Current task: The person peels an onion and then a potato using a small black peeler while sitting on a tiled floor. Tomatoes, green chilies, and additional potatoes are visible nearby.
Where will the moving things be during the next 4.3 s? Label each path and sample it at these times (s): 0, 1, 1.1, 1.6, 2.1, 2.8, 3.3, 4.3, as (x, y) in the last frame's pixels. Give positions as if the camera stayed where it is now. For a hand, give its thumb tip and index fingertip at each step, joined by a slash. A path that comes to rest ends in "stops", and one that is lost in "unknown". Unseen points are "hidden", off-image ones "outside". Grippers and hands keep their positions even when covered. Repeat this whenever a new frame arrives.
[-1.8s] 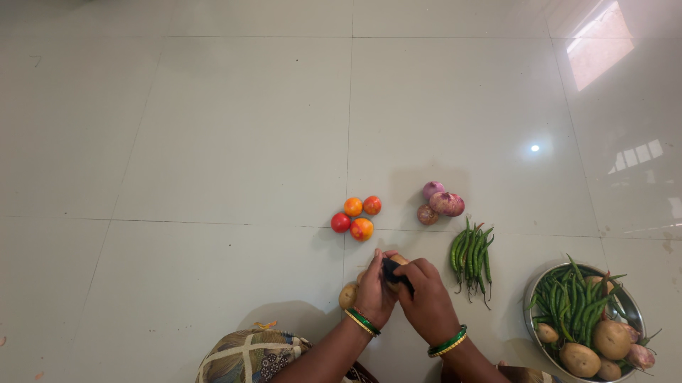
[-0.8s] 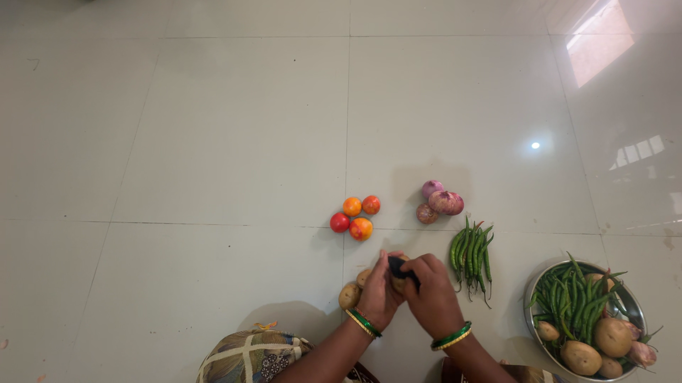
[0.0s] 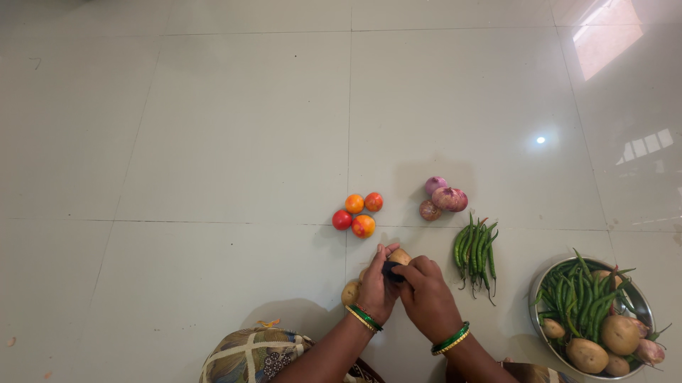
light brown potato: (397, 265) (408, 282) (414, 285) (400, 270) (398, 266) (396, 266) (400, 270) (403, 281)
small black peeler: (392, 271) (407, 261) (414, 260) (397, 268) (393, 274) (391, 271) (404, 263) (409, 263)
left hand: (377, 247)/(399, 246) (391, 255)/(416, 256) (397, 259)/(421, 261) (380, 251)/(402, 249) (378, 250)/(400, 247) (375, 249)/(399, 246) (377, 248)/(402, 245) (382, 257)/(409, 257)
right hand: (404, 283)/(397, 269) (421, 273)/(413, 259) (425, 272)/(418, 258) (411, 280)/(402, 267) (406, 286)/(398, 273) (404, 287)/(396, 274) (417, 281)/(409, 266) (421, 282)/(415, 268)

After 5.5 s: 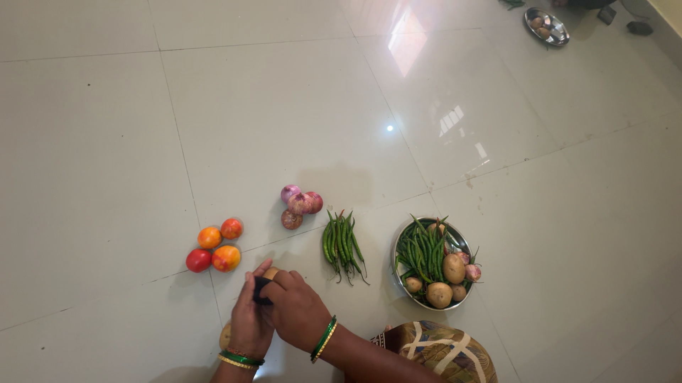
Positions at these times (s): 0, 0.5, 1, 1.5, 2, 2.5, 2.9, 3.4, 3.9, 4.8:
light brown potato: (270, 280) (272, 285) (278, 288) (290, 293) (287, 297) (275, 290) (278, 292) (292, 297) (290, 295) (285, 292)
small black peeler: (262, 289) (265, 283) (278, 273) (287, 268) (278, 274) (270, 290) (275, 277) (285, 269) (272, 280) (278, 273)
left hand: (248, 275)/(272, 261) (249, 274)/(276, 261) (248, 274)/(278, 261) (260, 276)/(293, 268) (266, 276)/(297, 272) (255, 276)/(284, 265) (251, 275)/(280, 266) (263, 276)/(296, 270) (258, 278)/(286, 269) (260, 277)/(288, 269)
right hand: (268, 307)/(265, 293) (277, 300)/(272, 289) (284, 292)/(284, 281) (298, 280)/(292, 272) (289, 284)/(284, 278) (279, 300)/(272, 292) (281, 294)/(282, 281) (298, 280)/(293, 273) (284, 294)/(280, 286) (288, 289)/(289, 277)

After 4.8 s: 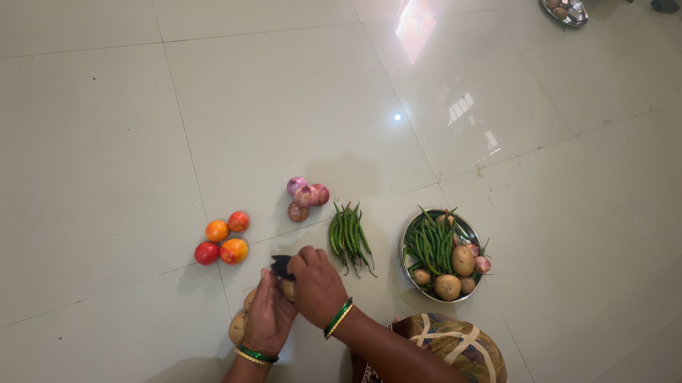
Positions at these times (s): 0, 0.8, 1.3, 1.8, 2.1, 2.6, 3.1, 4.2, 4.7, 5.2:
light brown potato: (288, 286) (280, 282) (284, 283) (285, 289) (277, 279) (275, 286) (284, 288) (291, 292) (282, 284) (274, 277)
small black peeler: (281, 267) (275, 278) (281, 266) (280, 267) (267, 290) (270, 274) (283, 264) (280, 270) (269, 283) (268, 285)
left hand: (264, 270)/(292, 263) (259, 271)/(284, 261) (253, 266)/(285, 258) (256, 270)/(287, 262) (252, 272)/(278, 263) (241, 271)/(271, 260) (252, 272)/(283, 265) (265, 276)/(292, 269) (266, 277)/(288, 270) (247, 273)/(272, 262)
right hand: (291, 283)/(292, 271) (286, 293)/(284, 283) (295, 282)/(291, 272) (291, 284)/(289, 271) (276, 305)/(274, 290) (285, 295)/(281, 281) (296, 285)/(292, 270) (291, 287)/(291, 273) (282, 297)/(279, 286) (288, 302)/(282, 289)

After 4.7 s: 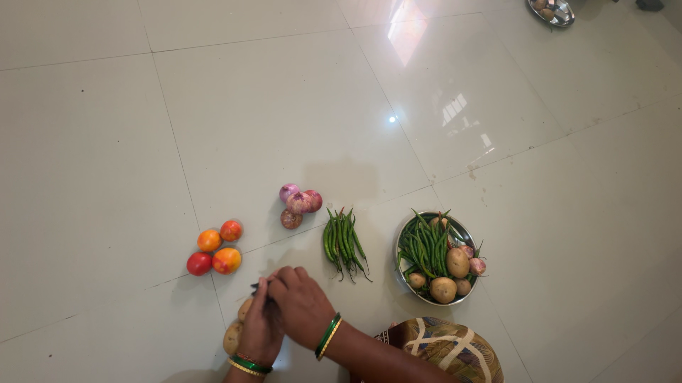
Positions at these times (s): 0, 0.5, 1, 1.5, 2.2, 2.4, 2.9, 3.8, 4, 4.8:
light brown potato: (277, 290) (269, 282) (280, 295) (285, 299) (282, 296) (274, 291) (283, 286) (265, 276) (277, 286) (276, 288)
small black peeler: (263, 288) (263, 291) (275, 276) (274, 278) (273, 273) (269, 277) (282, 264) (272, 267) (265, 270) (268, 264)
left hand: (261, 282)/(284, 275) (242, 280)/(267, 267) (249, 280)/(279, 271) (260, 282)/(286, 277) (268, 287)/(278, 278) (257, 281)/(266, 268) (271, 281)/(278, 266) (252, 275)/(259, 259) (267, 276)/(271, 261) (262, 277)/(279, 272)
right hand: (277, 302)/(274, 291) (283, 308)/(277, 294) (288, 296)/(285, 281) (284, 292)/(284, 282) (288, 291)/(283, 276) (286, 295)/(280, 282) (296, 277)/(292, 267) (290, 283)/(281, 274) (285, 287)/(277, 274) (288, 273)/(279, 266)

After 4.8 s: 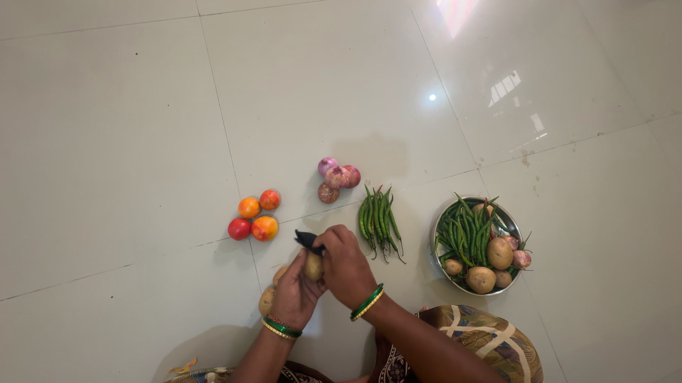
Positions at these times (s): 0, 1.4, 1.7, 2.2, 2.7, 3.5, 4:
small black peeler: (308, 242) (312, 244) (299, 255) (309, 246) (303, 250) (309, 245) (302, 250)
left hand: (300, 253)/(317, 250) (303, 259)/(322, 261) (291, 256)/(309, 252) (302, 256)/(321, 265) (297, 258)/(315, 250) (294, 255)/(323, 247) (277, 248)/(305, 240)
right hand: (327, 252)/(319, 244) (325, 258)/(321, 248) (313, 276)/(311, 262) (322, 265)/(318, 252) (314, 269)/(314, 256) (322, 261)/(319, 251) (320, 263)/(313, 254)

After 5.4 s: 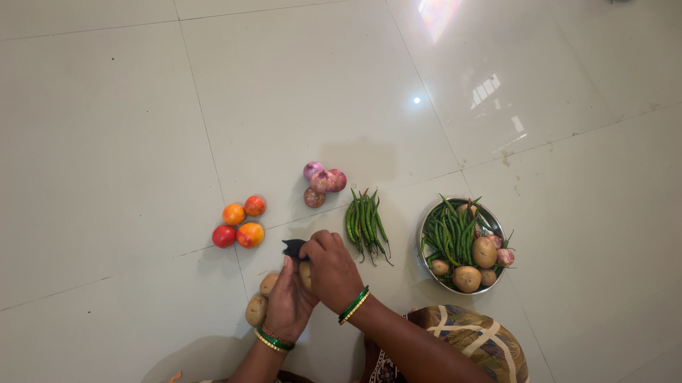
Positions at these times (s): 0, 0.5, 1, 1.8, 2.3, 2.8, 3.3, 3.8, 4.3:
light brown potato: (307, 274) (304, 272) (303, 273) (296, 272) stops
small black peeler: (295, 248) (300, 244) (297, 244) (286, 259) stops
left hand: (283, 258)/(309, 251) (278, 256)/(305, 249) (279, 257)/(307, 250) (271, 254)/(296, 246) (270, 254)/(296, 247) (267, 254)/(292, 246) (268, 254)/(293, 246) (264, 252)/(289, 243) (260, 250)/(286, 241)
right hand: (306, 264)/(303, 254) (314, 259)/(308, 250) (310, 260)/(306, 251) (300, 274)/(295, 265) (299, 274)/(297, 263) (297, 276)/(296, 265) (302, 271)/(297, 262) stops

